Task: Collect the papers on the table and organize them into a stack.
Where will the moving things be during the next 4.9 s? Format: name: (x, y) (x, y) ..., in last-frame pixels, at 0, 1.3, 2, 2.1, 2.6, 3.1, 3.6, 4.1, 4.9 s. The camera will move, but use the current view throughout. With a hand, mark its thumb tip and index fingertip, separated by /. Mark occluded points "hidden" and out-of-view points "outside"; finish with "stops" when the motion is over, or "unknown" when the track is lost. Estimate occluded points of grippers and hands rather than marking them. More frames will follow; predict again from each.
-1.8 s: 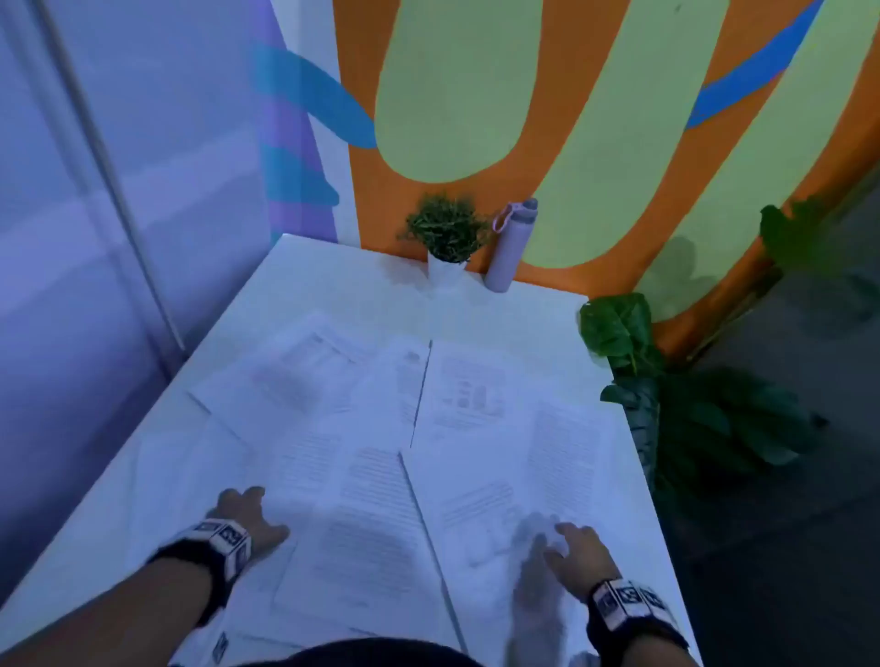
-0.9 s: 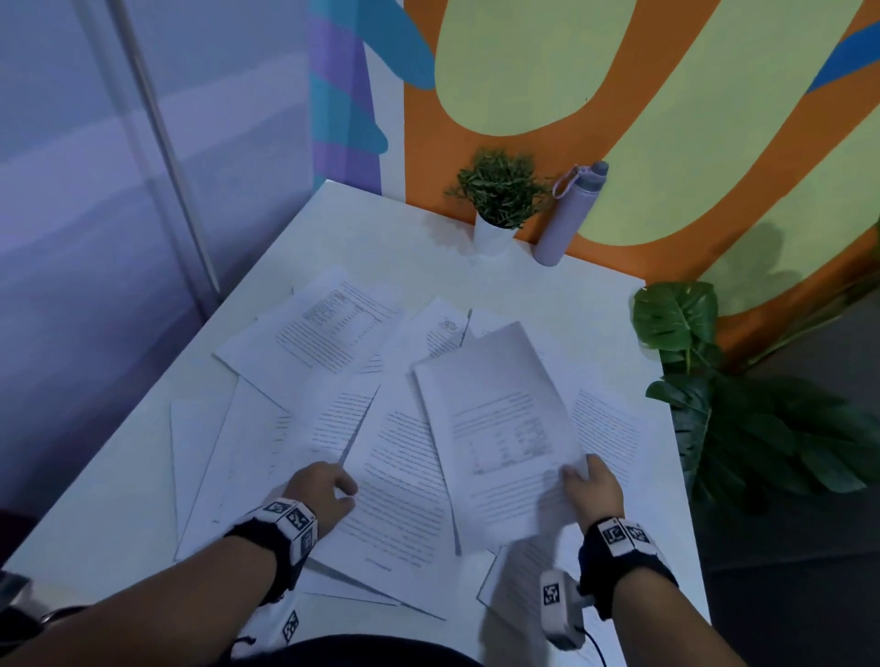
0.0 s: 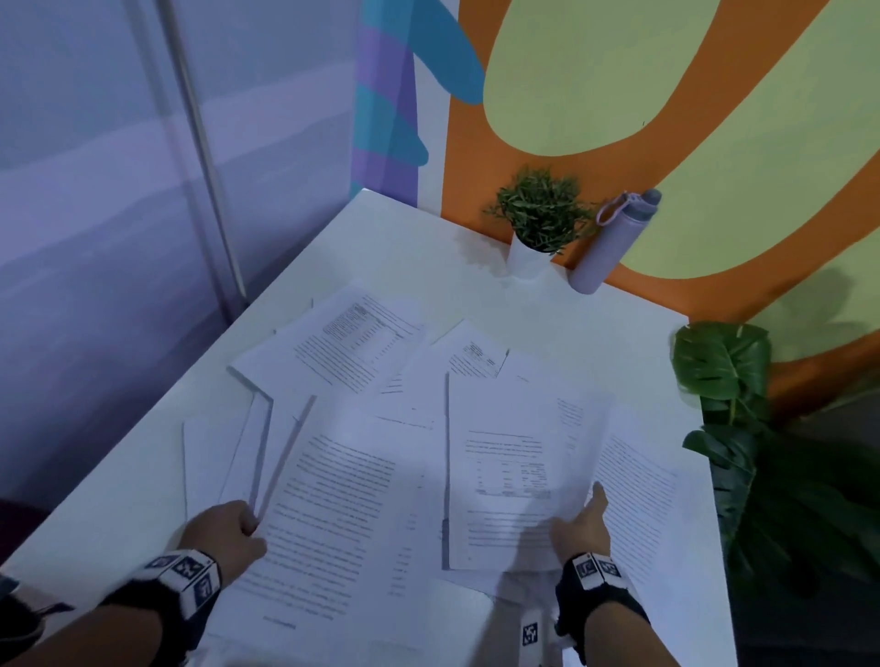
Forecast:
thick stack of printed papers: (440, 488) (463, 452) (511, 471) (535, 473) (592, 513) (568, 484) (528, 459) (510, 367) (493, 418)
left hand: (260, 546)/(248, 540) (374, 472)/(372, 457) (391, 458)/(379, 421) (361, 471)/(351, 427) (336, 451)/(328, 421) (310, 464)/(275, 409) (306, 425)/(283, 384) (306, 341)/(304, 296) (276, 300)/(252, 234)
right hand: (562, 523)/(595, 484) (563, 542)/(562, 554) (552, 508)/(564, 501) (568, 519)/(581, 518) (644, 571)/(662, 570) (620, 536)/(625, 543) (633, 527)/(631, 532) (648, 436)/(643, 427) (604, 465)/(598, 459)

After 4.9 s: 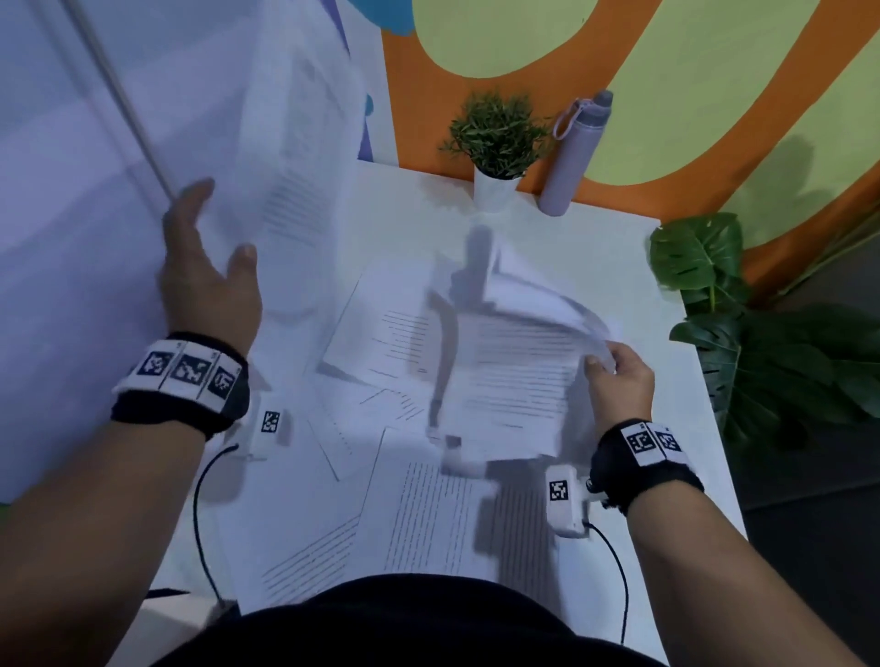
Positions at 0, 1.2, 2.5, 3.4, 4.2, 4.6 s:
thick stack of printed papers: (481, 337) (486, 347) (415, 396) (435, 386) (429, 394) (430, 363)
left hand: (244, 250)/(202, 186) (327, 433)/(305, 379) (359, 379)/(348, 367) (338, 379)/(324, 387) (341, 388)/(323, 374) (323, 372)/(308, 366)
right hand: (592, 359)/(585, 354) (566, 363)/(572, 340) (503, 442)/(488, 416) (605, 371)/(605, 377) (577, 390)/(603, 380) (623, 314)/(622, 311)

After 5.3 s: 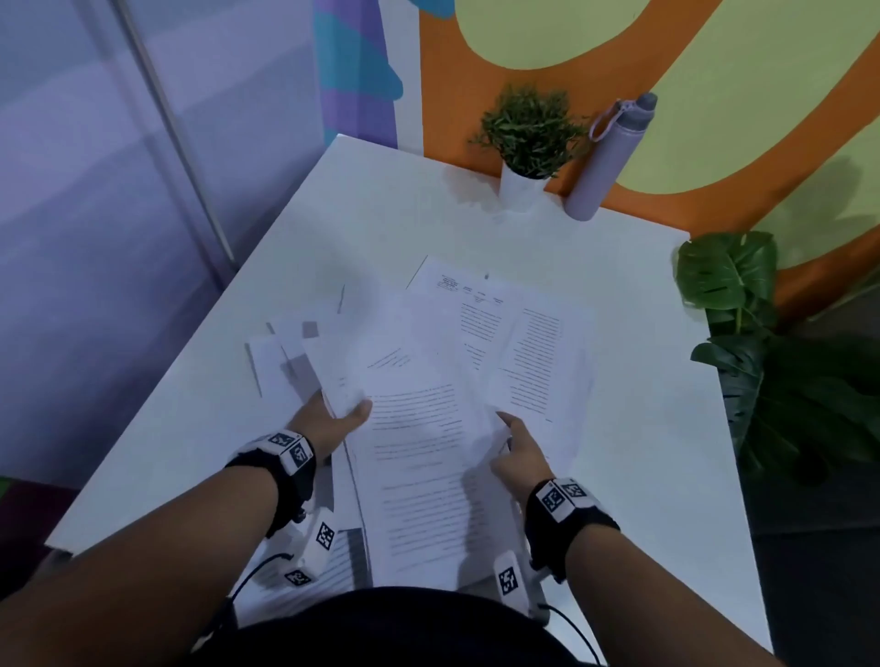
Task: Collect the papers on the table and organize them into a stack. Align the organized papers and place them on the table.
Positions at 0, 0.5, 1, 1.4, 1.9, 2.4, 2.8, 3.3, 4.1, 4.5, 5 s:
thick stack of printed papers: (417, 433) (450, 352) (403, 339) (410, 316) (451, 270) (464, 293) (439, 307) (445, 274) (434, 339) (431, 324) (445, 339)
left hand: (380, 403)/(350, 382) (383, 347)/(386, 323) (384, 307)/(397, 313) (408, 312)/(442, 278) (403, 319)/(372, 299) (398, 322)/(364, 315) (371, 345)/(344, 324) (370, 291)/(347, 284) (367, 344)/(372, 308) (392, 313)/(386, 304) (384, 267)/(356, 261)
right hand: (488, 449)/(487, 415) (513, 360)/(548, 337) (476, 338)/(470, 268) (526, 326)/(514, 325) (530, 348)/(532, 334) (525, 341)/(532, 314) (513, 337)/(544, 279) (503, 332)/(523, 279) (531, 290)/(507, 214) (461, 315)/(418, 241) (525, 371)/(525, 318)

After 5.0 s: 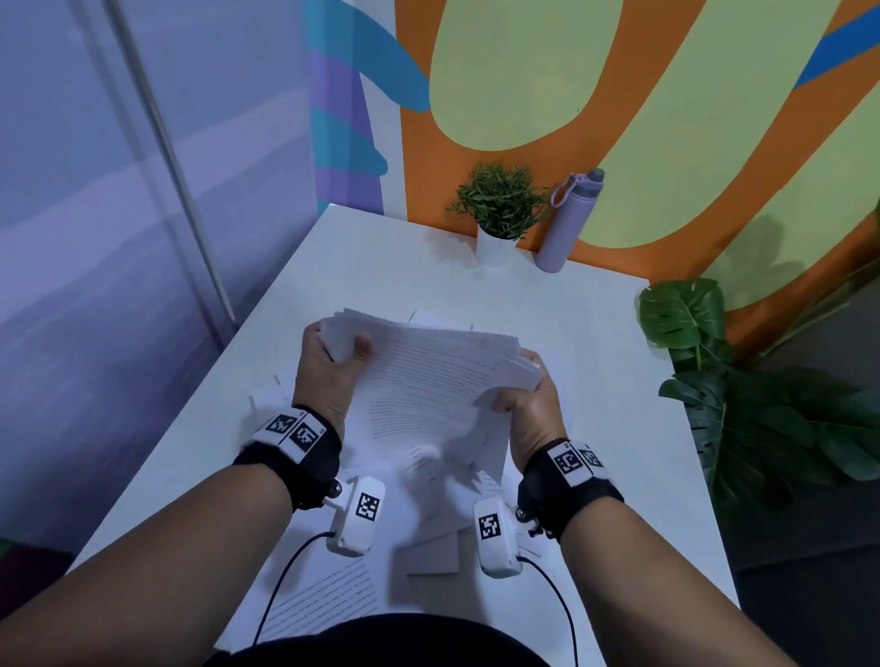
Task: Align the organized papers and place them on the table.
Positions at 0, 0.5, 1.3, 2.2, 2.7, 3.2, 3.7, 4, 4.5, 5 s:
thick stack of printed papers: (429, 385) (434, 393) (422, 387) (437, 388) (439, 407) (436, 401) (435, 398) (427, 404) (434, 408) (431, 399)
left hand: (376, 327)/(351, 321) (383, 339)/(350, 312) (373, 386)/(368, 358) (385, 382)/(377, 357) (380, 422)/(381, 380) (391, 431)/(381, 406) (374, 321)/(362, 325) (366, 329)/(368, 326) (350, 336)/(366, 332) (372, 382)/(356, 332)
right hand: (500, 410)/(497, 364) (499, 426)/(496, 384) (514, 363)/(517, 295) (507, 410)/(506, 363) (497, 447)/(493, 395) (480, 450)/(480, 421) (495, 393)/(516, 338) (499, 372)/(485, 341) (512, 397)/(507, 344) (506, 406)/(526, 344)

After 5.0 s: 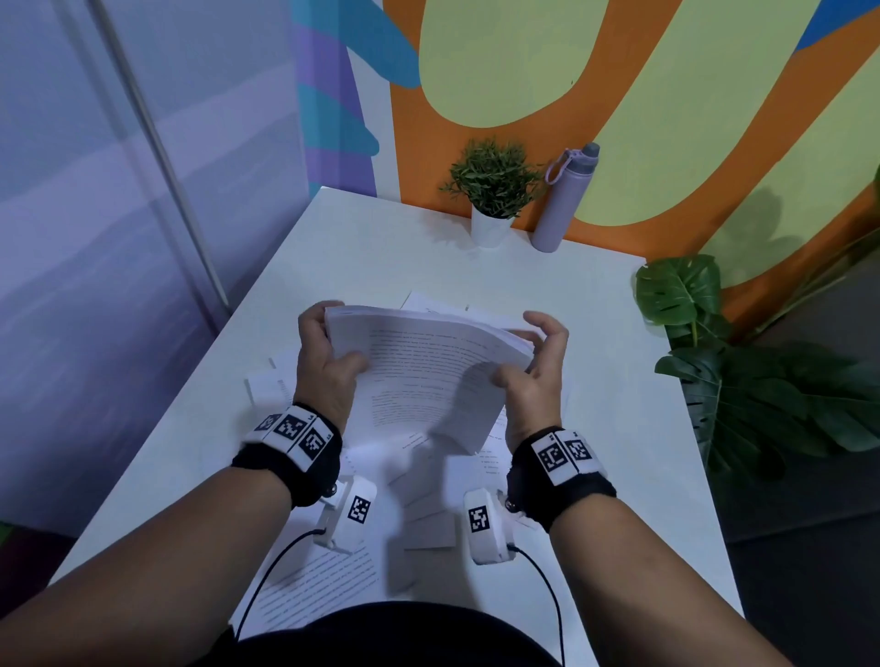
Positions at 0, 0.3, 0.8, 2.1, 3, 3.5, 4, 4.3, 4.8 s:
thick stack of printed papers: (424, 374) (425, 376) (418, 373) (410, 326) (424, 337) (415, 336) (408, 337) (426, 336) (429, 337)
left hand: (364, 358)/(346, 308) (372, 335)/(357, 313) (347, 308)/(363, 298) (364, 336)/(351, 313) (361, 347)/(358, 337) (353, 346)/(351, 331) (346, 348)/(342, 332) (369, 351)/(365, 341) (373, 353)/(368, 328)
right hand: (498, 379)/(518, 317) (488, 387)/(490, 360) (493, 351)/(470, 319) (477, 407)/(472, 385) (516, 358)/(524, 327) (509, 357)/(506, 342) (498, 347)/(490, 350) (491, 343)/(484, 347) (510, 356)/(515, 362)

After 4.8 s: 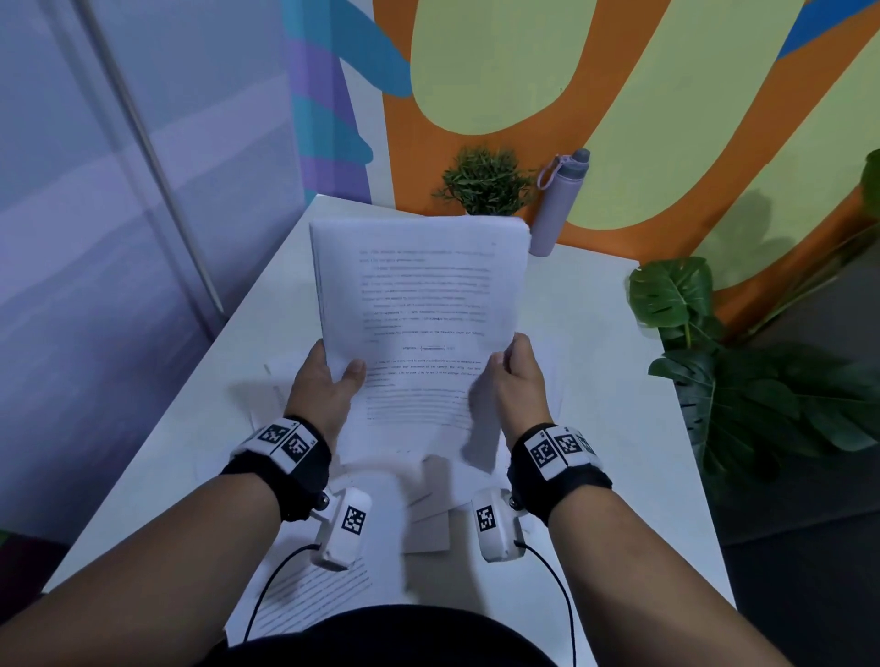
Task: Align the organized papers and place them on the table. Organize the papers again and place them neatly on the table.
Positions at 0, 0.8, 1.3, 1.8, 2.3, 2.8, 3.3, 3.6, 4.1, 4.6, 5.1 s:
thick stack of printed papers: (417, 341) (420, 387) (424, 397) (426, 401) (494, 395) (631, 499) (628, 484) stops
bunch of loose printed sheets: (392, 488) (392, 488) (392, 488) (392, 488) (392, 488) (392, 488) (413, 445) (387, 447) (377, 455) (379, 452) (379, 448)
left hand: (363, 357)/(358, 332) (365, 387)/(362, 366) (373, 412)/(369, 378) (371, 427)/(359, 398) (432, 401)/(411, 366) (367, 457)/(329, 415) (312, 481)/(244, 449) (290, 512)/(231, 460) (316, 490)/(297, 434) (333, 474)/(319, 425) (371, 465)/(316, 431)
right hand: (499, 359)/(503, 365) (494, 388)/(495, 396) (474, 412)/(490, 377) (475, 427)/(480, 410) (563, 404)/(560, 401) (702, 514)/(705, 508) (539, 423)/(544, 405) (512, 450)/(498, 423) (478, 434)/(483, 429) (459, 466)/(467, 462) (457, 474)/(459, 463)

